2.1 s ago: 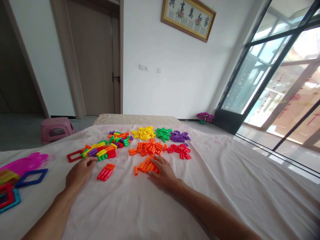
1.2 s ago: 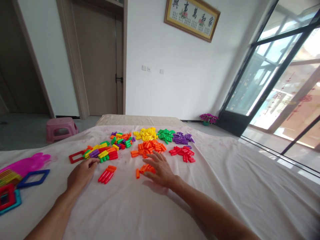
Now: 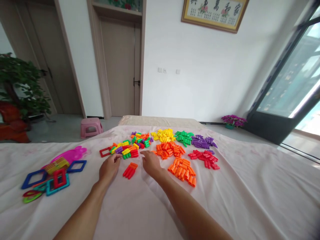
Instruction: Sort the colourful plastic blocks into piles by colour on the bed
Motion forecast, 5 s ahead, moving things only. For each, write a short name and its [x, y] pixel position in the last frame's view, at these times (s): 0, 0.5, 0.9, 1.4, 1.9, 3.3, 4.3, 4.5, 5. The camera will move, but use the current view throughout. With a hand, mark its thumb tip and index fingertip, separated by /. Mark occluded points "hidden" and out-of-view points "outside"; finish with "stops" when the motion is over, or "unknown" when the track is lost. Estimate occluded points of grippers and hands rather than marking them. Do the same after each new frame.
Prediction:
small bunch of red blocks: [134, 153] [135, 154] [176, 143] hidden hidden hidden hidden hidden hidden
pair of orange blocks: [134, 165] [134, 165] [134, 165] [134, 165] [134, 165] [134, 165] [167, 146] hidden hidden
right hand: [144, 157]/[139, 153] [136, 156]/[136, 153] [175, 144]/[175, 143] [197, 147]/[196, 142] [137, 174]/[125, 166] [179, 143]/[175, 140] [166, 150]/[164, 145] [170, 150]/[167, 147] [165, 173]/[161, 171]

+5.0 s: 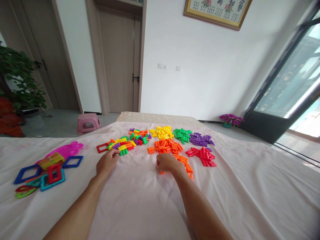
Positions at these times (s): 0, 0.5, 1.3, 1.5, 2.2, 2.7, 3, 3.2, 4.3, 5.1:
single orange block: [162, 172] [156, 152] hidden hidden hidden hidden hidden hidden hidden hidden
yellow block: [122, 147] [122, 147] [122, 147] [122, 147] [122, 147] [122, 152] [146, 139] [161, 130] hidden hidden
right hand: [163, 170]/[159, 167] [158, 155]/[155, 155] [131, 150]/[128, 150] [136, 149]/[134, 149] [152, 156]/[148, 155] [127, 152]/[124, 152] [146, 143]/[143, 142] [162, 132]/[161, 131] [160, 137]/[160, 136] [141, 160]/[140, 153]

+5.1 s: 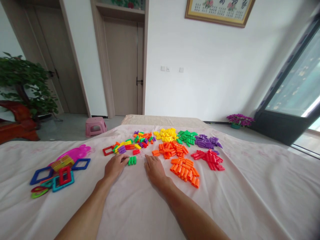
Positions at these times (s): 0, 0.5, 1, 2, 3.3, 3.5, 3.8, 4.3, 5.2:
row of three green blocks: [132, 161] [141, 165] [141, 165] [147, 168] [147, 169] [153, 160] [186, 138] hidden hidden
left hand: [128, 158]/[129, 158] [134, 162]/[135, 159] [122, 170]/[118, 162] [116, 169]/[117, 164] [116, 168]/[118, 163] [116, 168]/[118, 163] [115, 167]/[116, 163] [114, 168]/[116, 163] [113, 164]/[117, 162]
right hand: [146, 163]/[144, 156] [140, 168]/[142, 163] [141, 169]/[141, 161] [149, 172]/[146, 164] [149, 171]/[145, 165] [155, 162]/[152, 157] [183, 137]/[182, 138] unknown

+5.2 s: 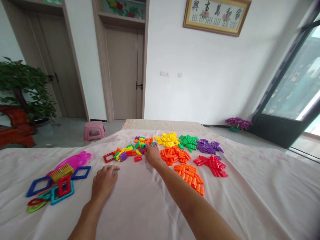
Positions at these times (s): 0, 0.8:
right hand: [146, 151]/[146, 150] [203, 159]/[202, 155]

